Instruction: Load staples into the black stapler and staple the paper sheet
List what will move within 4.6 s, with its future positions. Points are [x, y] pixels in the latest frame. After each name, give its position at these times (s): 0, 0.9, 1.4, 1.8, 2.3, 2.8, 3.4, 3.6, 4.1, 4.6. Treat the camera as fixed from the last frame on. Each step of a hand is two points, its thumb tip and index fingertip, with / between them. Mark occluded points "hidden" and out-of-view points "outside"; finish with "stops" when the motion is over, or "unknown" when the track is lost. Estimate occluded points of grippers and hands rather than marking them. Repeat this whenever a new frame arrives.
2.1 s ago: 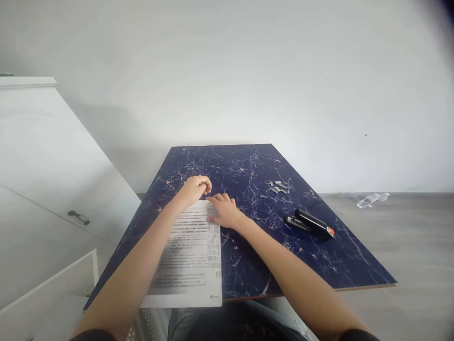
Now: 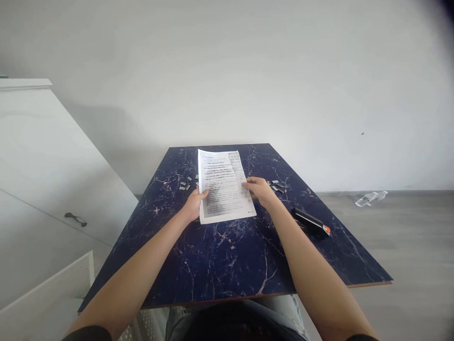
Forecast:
printed paper sheet: [223, 186] [225, 195] [227, 192] [226, 193] [228, 197] [226, 197] [228, 197] [230, 197] stops
black stapler: [310, 223] [303, 222] [278, 215] [276, 213] stops
left hand: [212, 190]/[213, 187] [218, 202]/[220, 191] [217, 205]/[220, 192] [218, 206]/[221, 192] [221, 208]/[223, 194] [219, 206]/[222, 192] [221, 208]/[224, 194] [223, 208]/[225, 195] stops
right hand: [241, 184]/[243, 184] [299, 222]/[298, 209] [276, 216]/[273, 207] [271, 214]/[267, 205] [271, 213]/[267, 205] [271, 214]/[266, 204] [271, 214]/[265, 204] [270, 214]/[265, 204] [274, 209]/[267, 205] [274, 209]/[265, 204]

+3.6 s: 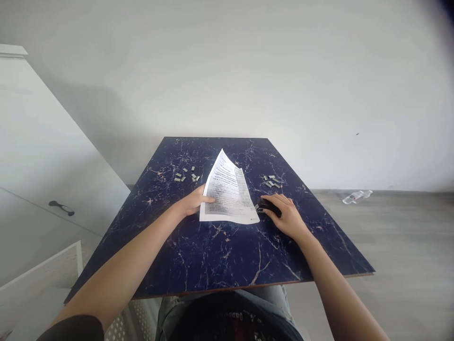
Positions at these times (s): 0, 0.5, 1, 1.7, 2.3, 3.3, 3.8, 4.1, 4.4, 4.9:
printed paper sheet: [227, 190] [229, 190] [231, 189] [231, 190] [230, 190] [230, 191] [231, 192] [231, 198] [223, 207] [212, 227]
left hand: [218, 201]/[221, 188] [220, 201]/[222, 188] [221, 201]/[224, 187] [222, 201]/[225, 187] [222, 201]/[225, 188] [223, 201]/[225, 188] [223, 193]/[225, 188] [217, 202]/[213, 191] [212, 206]/[207, 190] [233, 231]/[237, 216]

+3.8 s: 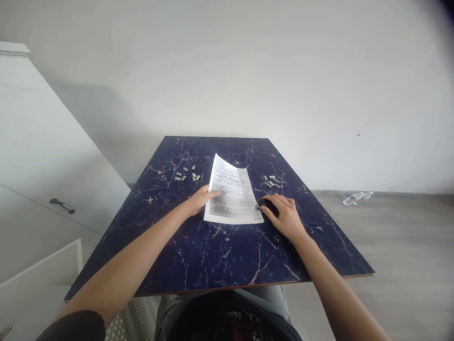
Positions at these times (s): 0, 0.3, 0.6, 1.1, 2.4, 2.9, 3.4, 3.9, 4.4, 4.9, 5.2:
printed paper sheet: [231, 191] [231, 197] [223, 207] [212, 226] [173, 239] stops
black stapler: [270, 207] [271, 208] [270, 209] [268, 208] [254, 203] [239, 193] [242, 194] stops
left hand: [223, 193]/[225, 188] [217, 201]/[214, 191] [212, 205]/[207, 190] [232, 231]/[237, 216] [228, 218]/[227, 207] [232, 201]/[231, 193] [233, 199]/[232, 196] [233, 200]/[232, 189] [232, 200]/[232, 191] [229, 199]/[230, 195] [227, 203]/[227, 194]
right hand: [265, 207]/[262, 199] [266, 207]/[262, 199] [267, 207]/[262, 198] [266, 207]/[263, 199] [254, 202]/[249, 193] [238, 191]/[234, 185] [253, 186]/[248, 187] stops

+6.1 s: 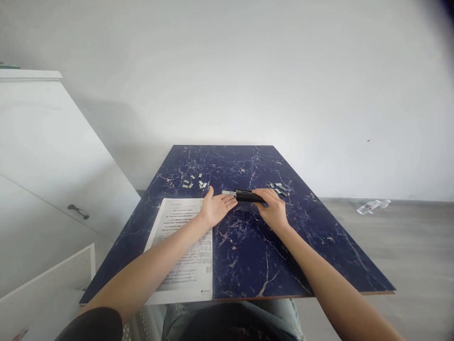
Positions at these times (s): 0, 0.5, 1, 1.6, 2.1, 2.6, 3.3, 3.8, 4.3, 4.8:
black stapler: [249, 196] [242, 200] [242, 203] [256, 197] [252, 202] stops
small strip of staples: [228, 192] [225, 196] [223, 199] hidden hidden hidden [281, 182] stops
left hand: [212, 185]/[231, 189] [214, 186]/[233, 189] [219, 186]/[234, 187] [219, 186]/[219, 193] [232, 193]/[235, 188] [243, 203]/[246, 195] [229, 193]/[230, 192] [220, 199]/[224, 200] [229, 204]/[231, 202] [234, 208]/[236, 202]
right hand: [257, 199]/[252, 193] [257, 205]/[245, 200] [252, 213]/[242, 210] [258, 201]/[259, 194] [253, 208]/[253, 200] [240, 214]/[238, 204] [282, 184]/[283, 185] [281, 188]/[281, 189] [265, 201]/[261, 198] [265, 202]/[261, 198]

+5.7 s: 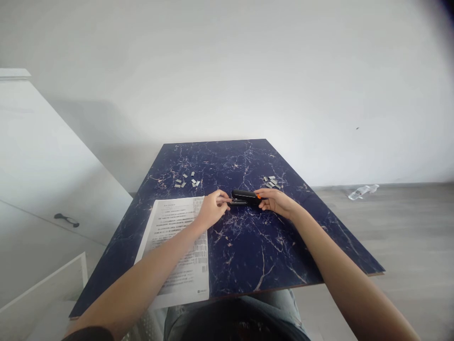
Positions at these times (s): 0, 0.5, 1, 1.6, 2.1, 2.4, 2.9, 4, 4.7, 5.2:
left hand: [227, 204]/[228, 200] [226, 203]/[228, 200] [226, 203]/[228, 199] [224, 199]/[223, 200] [224, 195]/[225, 198] [226, 200]/[231, 200] [225, 203]/[234, 202] [222, 199]/[226, 198] [229, 201]/[237, 190] [227, 202]/[238, 189]
right hand: [259, 196]/[255, 193] [259, 196]/[255, 192] [258, 196]/[254, 193] [259, 196]/[255, 193] [259, 195]/[255, 192] [259, 195]/[255, 193] [258, 195]/[254, 193] [249, 196]/[245, 190] [258, 196]/[252, 194] [251, 204]/[247, 193]

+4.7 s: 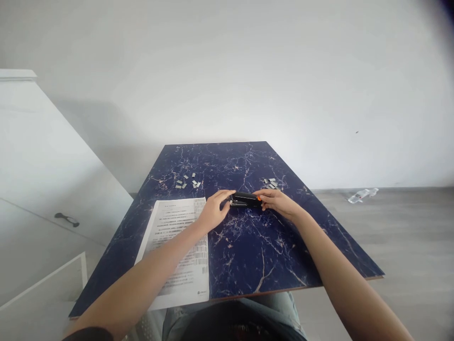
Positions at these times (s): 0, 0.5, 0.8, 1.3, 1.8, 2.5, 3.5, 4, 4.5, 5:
printed paper sheet: [175, 248] [175, 248] [175, 248] [175, 248] [175, 248] [175, 248] [173, 250] [165, 253] stops
black stapler: [245, 201] [247, 200] [246, 200] [302, 219] [304, 219] [302, 219] [306, 221] stops
left hand: [229, 202]/[237, 192] [228, 204]/[239, 190] [226, 201]/[236, 189] [225, 202]/[230, 198] [226, 203]/[231, 202] [223, 202]/[228, 201] [203, 207]/[200, 207] [189, 233]/[190, 215] [220, 212]/[213, 219] [220, 212]/[211, 219]
right hand: [258, 197]/[253, 196] [252, 205]/[247, 195] [248, 203]/[248, 195] [303, 221]/[306, 214] [301, 220]/[301, 208] [299, 219]/[297, 206] [314, 216]/[315, 212] [302, 218]/[306, 213] [302, 219]/[309, 212] [271, 241]/[278, 250]

